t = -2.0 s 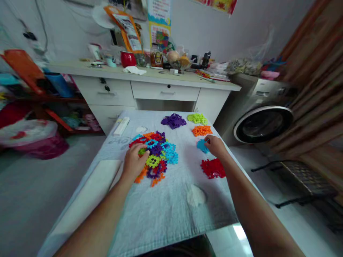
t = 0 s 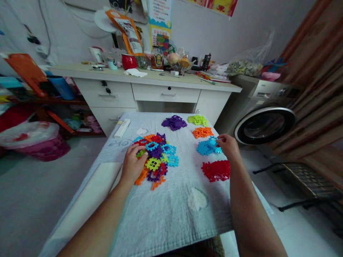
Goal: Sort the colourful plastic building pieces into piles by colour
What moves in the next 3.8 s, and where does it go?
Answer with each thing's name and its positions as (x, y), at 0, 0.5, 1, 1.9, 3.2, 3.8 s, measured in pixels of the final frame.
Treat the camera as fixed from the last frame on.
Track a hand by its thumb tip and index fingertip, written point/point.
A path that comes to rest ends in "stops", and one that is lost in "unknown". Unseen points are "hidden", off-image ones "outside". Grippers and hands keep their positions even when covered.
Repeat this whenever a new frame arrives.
light blue plastic piece: (173, 161) (173, 161) (173, 161) (173, 161) (219, 147) hidden
right hand: (217, 141)/(217, 139) (218, 144)/(216, 141) (216, 144)/(212, 142) (174, 167)/(173, 159) (223, 145)/(222, 145) (175, 158)/(171, 150)

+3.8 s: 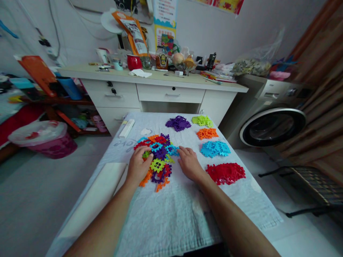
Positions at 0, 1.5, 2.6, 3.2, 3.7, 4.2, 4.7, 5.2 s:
light blue plastic piece: (174, 151) (185, 160) hidden hidden hidden hidden hidden hidden
light blue plastic piece: hidden (175, 153) (175, 153) (176, 155) (208, 144) (219, 145) hidden hidden
light blue plastic piece: (156, 147) (156, 147) (156, 147) (156, 147) (156, 147) (156, 147) (156, 147) (168, 146)
left hand: (151, 154)/(151, 150) (152, 156)/(149, 149) (153, 156)/(149, 149) (155, 157)/(153, 150) (159, 158)/(157, 152) (158, 158)/(155, 151) (155, 156)/(153, 150) (161, 164)/(160, 152)
right hand: (180, 159)/(176, 151) (188, 165)/(184, 154) (188, 153)/(188, 148) (177, 160)/(176, 153) (207, 146)/(208, 139) (219, 145)/(221, 140) (192, 149)/(191, 144) (173, 160)/(170, 148)

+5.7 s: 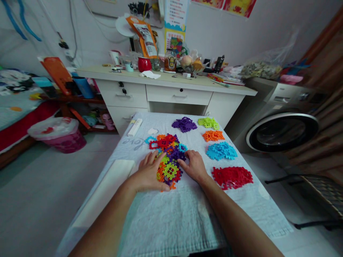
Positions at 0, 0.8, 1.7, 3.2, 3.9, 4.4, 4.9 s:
light blue plastic piece: (183, 148) hidden (186, 148) (186, 149) (203, 138) (227, 145) hidden
purple plastic piece: (178, 156) (186, 150) (184, 121) hidden hidden hidden hidden
left hand: (166, 188)/(165, 154) (172, 167)/(168, 149) (160, 150)/(160, 146) (172, 157)/(170, 149) (161, 151)/(162, 146) (157, 153)/(160, 145) (157, 149)/(158, 144)
right hand: (179, 159)/(184, 156) (190, 154)/(190, 148) (187, 123)/(187, 121) (186, 154)/(186, 146) (202, 143)/(203, 138) (227, 146)/(228, 142) (188, 153)/(185, 148)

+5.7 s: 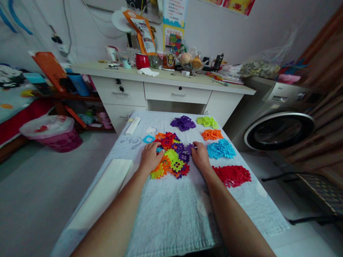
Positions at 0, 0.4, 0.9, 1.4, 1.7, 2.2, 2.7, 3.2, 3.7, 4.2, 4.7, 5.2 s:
purple plastic piece: (189, 149) (191, 150) (186, 125) (184, 118) (184, 118) (183, 122) hidden hidden hidden hidden hidden hidden
purple plastic piece: hidden hidden hidden hidden hidden hidden (175, 137) (176, 136) (179, 138) (188, 125) (187, 121) hidden
left hand: (162, 150)/(162, 145) (161, 149)/(161, 145) (159, 147)/(161, 144) (155, 145)/(156, 142) (155, 146)/(156, 140) (157, 147)/(157, 142) stops
right hand: (193, 148)/(192, 143) (190, 153)/(191, 146) (187, 128)/(189, 124) (186, 120)/(186, 117) (186, 120)/(186, 116) (186, 127)/(183, 123) (180, 133)/(179, 130) (180, 139)/(179, 137) (185, 139)/(184, 140) (189, 125)/(190, 126) (190, 122)/(188, 120) (180, 132)/(178, 131)

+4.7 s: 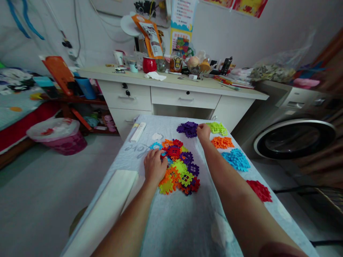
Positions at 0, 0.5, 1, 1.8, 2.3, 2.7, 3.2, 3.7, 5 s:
red plastic piece: (177, 143) (177, 143) (179, 145) (242, 169) (264, 194) hidden hidden hidden hidden
purple plastic piece: (193, 169) (193, 169) (193, 169) (193, 169) (193, 169) (193, 169) (193, 170) (195, 169) (202, 146)
right hand: (199, 129)/(197, 127) (189, 141)/(186, 139) (181, 147)/(181, 140) (245, 177)/(233, 161) (267, 199)/(250, 178) (212, 188)/(204, 174) (202, 177)/(195, 172) (197, 175)/(195, 169) (204, 151)/(204, 146)

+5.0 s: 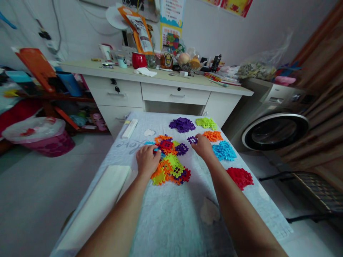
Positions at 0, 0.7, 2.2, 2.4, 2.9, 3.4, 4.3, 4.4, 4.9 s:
purple plastic piece: (192, 140) (190, 127) hidden hidden hidden hidden hidden hidden hidden
purple plastic piece: (182, 149) (182, 149) (191, 130) (191, 129) (188, 130) hidden hidden hidden hidden
purple plastic piece: hidden hidden (179, 150) (179, 150) (179, 150) (179, 149) (181, 134) (182, 131) (187, 127)
right hand: (194, 144)/(195, 139) (191, 131)/(191, 129) (189, 133)/(193, 126) (189, 133)/(193, 126) (188, 135)/(187, 128) (183, 148)/(181, 147) (186, 134)/(187, 135) (187, 133)/(188, 134) (190, 123)/(192, 123)

